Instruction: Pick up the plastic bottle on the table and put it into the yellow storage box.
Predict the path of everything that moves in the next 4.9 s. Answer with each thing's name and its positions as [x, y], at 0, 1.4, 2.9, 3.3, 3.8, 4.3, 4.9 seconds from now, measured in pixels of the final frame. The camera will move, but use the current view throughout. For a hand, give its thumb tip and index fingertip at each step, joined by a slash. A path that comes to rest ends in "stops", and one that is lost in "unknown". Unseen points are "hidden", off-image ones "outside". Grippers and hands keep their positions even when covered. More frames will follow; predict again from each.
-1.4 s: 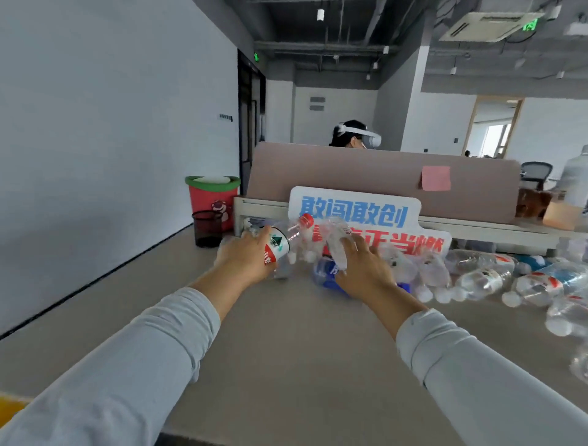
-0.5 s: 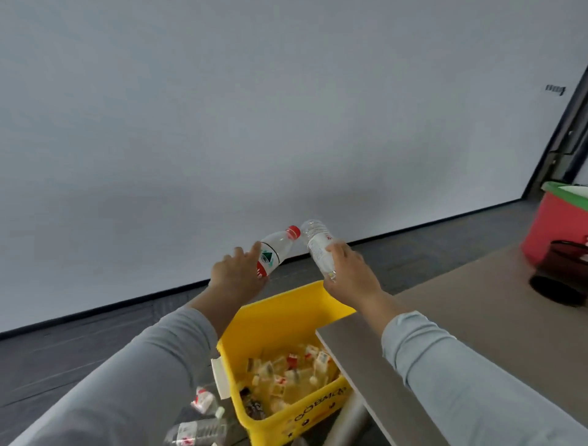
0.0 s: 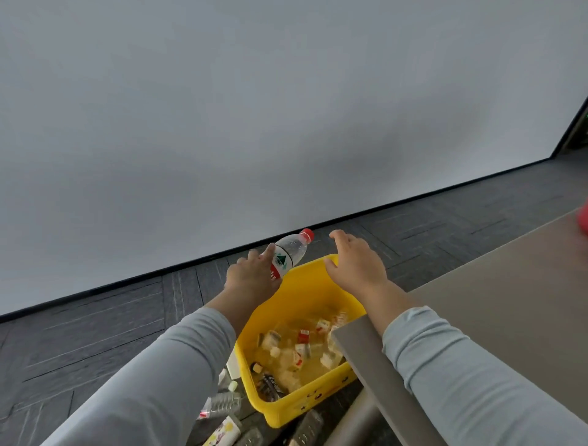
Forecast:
red-capped water bottle: [288, 253] hidden hidden hidden hidden [317, 369] [317, 369]
clear bottle with wide grey cap: hidden hidden hidden hidden [573, 293] [249, 247] [274, 266]
blue-labelled drink bottle: hidden hidden hidden hidden outside [328, 235] [312, 357]
left hand: [283, 273]/[271, 237] outside outside outside [548, 291]/[523, 227] [264, 256]/[242, 221] [285, 278]/[273, 242]
right hand: [325, 253]/[331, 232] outside unknown

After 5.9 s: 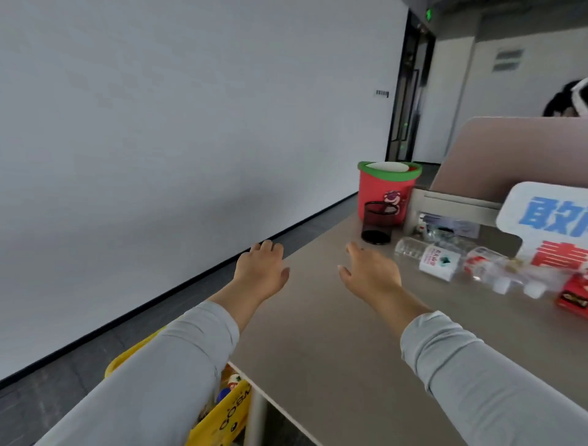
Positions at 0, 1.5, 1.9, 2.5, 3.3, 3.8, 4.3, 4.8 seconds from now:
clear bottle with red-and-white label: hidden hidden hidden hidden outside [262, 254] [197, 297] hidden
clear bottle with red-and-white label: outside outside outside outside [516, 254] [222, 236] [161, 275] [201, 382]
left hand: [289, 264]/[278, 249] outside unknown

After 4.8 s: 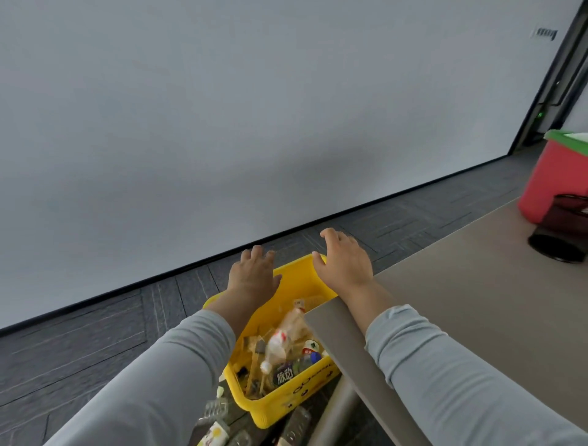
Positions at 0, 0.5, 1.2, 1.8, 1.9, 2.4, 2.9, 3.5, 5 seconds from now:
large yellow-capped bottle with red label: outside outside outside outside outside hidden outside outside [288, 328]
left hand: [282, 271]/[271, 247] [349, 247]/[338, 232] outside unknown
right hand: [314, 248]/[322, 231] [403, 258]/[411, 238] outside unknown

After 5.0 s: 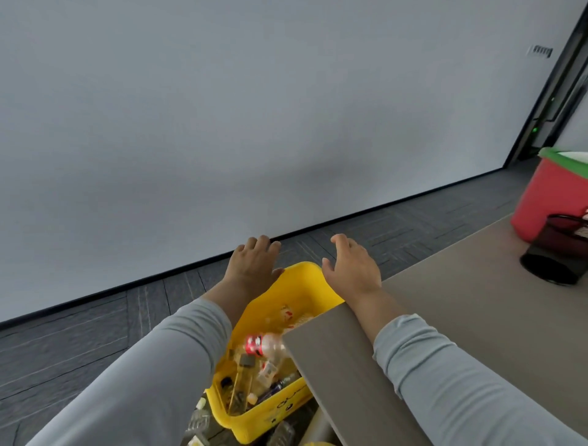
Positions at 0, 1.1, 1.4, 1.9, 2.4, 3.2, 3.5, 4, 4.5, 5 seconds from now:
white-capped bottle with green mountain logo: outside outside outside outside outside [436, 226] [353, 220] [252, 240] [263, 302] hidden
clear bottle with red-and-white label: outside outside outside outside outside [575, 249] [417, 232] [284, 308] hidden hidden
left hand: [286, 264]/[280, 236] outside outside outside outside [445, 242]/[406, 208] [363, 233]/[329, 207] [257, 253]/[230, 230] [274, 265]/[247, 238] [301, 248]/[285, 235]
right hand: [324, 254]/[333, 235] outside outside outside outside [559, 298]/outside [416, 269]/[437, 228] [312, 255]/[328, 223] [316, 253]/[327, 226] [346, 259]/[356, 233]

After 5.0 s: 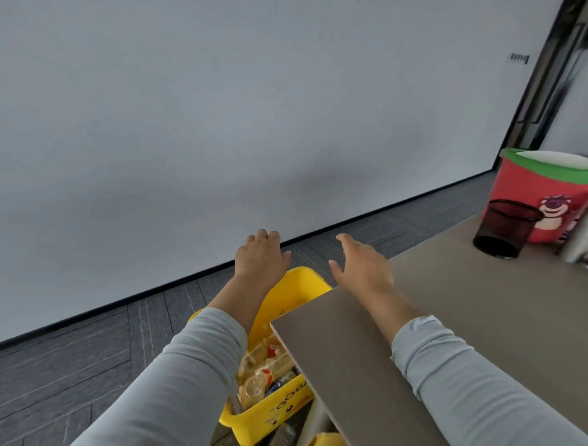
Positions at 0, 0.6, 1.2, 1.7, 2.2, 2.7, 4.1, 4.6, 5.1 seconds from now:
white-capped bottle with green mountain logo: hidden hidden hidden hidden hidden hidden [266, 225] [248, 239] hidden
clear bottle with white label: hidden hidden hidden hidden hidden hidden [320, 241] [271, 316] hidden
left hand: [289, 246]/[276, 235] outside unknown
right hand: [330, 254]/[339, 230] outside unknown

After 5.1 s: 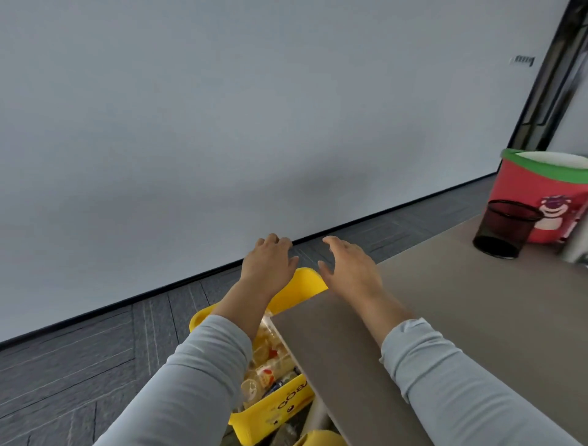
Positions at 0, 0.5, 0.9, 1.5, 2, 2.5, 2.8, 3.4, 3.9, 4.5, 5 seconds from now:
clear bottle with red-and-white label: hidden hidden hidden hidden hidden hidden hidden hidden outside [316, 238] [282, 350]
clear bottle with red-and-white label: hidden hidden hidden hidden hidden hidden hidden hidden outside [261, 229] [233, 262]
left hand: [296, 251]/[289, 240] [555, 304]/[534, 279] outside unknown
right hand: [319, 257]/[325, 235] outside unknown

